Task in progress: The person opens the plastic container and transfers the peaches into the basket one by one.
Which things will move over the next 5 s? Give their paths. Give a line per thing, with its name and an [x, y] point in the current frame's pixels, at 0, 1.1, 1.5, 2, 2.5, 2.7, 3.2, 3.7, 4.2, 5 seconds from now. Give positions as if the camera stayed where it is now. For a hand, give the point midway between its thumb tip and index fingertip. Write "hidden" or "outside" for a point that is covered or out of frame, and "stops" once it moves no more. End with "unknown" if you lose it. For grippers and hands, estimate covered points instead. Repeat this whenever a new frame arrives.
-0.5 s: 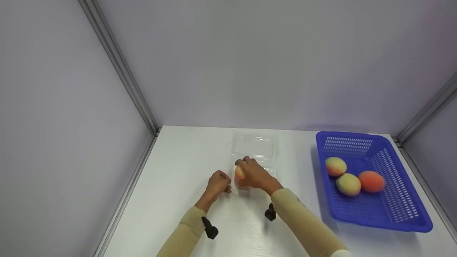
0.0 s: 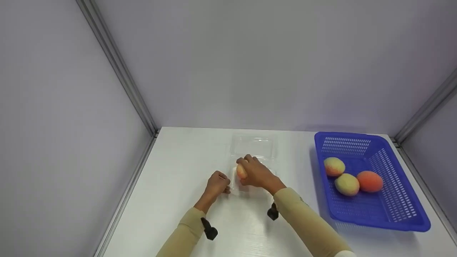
yellow-orange peach: [243, 171] [248, 168] [250, 167] [255, 166] [261, 164] [262, 163] [268, 162] [272, 159] [275, 158] [285, 156]
right hand: [240, 171] [243, 168] [246, 167] [251, 165] [256, 163] [258, 163] [264, 161] [267, 159] [270, 157] [280, 155]

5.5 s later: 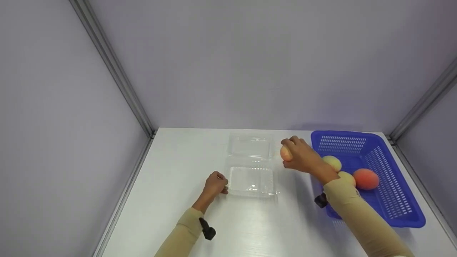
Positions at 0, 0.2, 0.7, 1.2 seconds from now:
yellow-orange peach: [288, 153] [291, 152] [298, 151] [303, 149]
right hand: [282, 152] [285, 151] [292, 150] [297, 149]

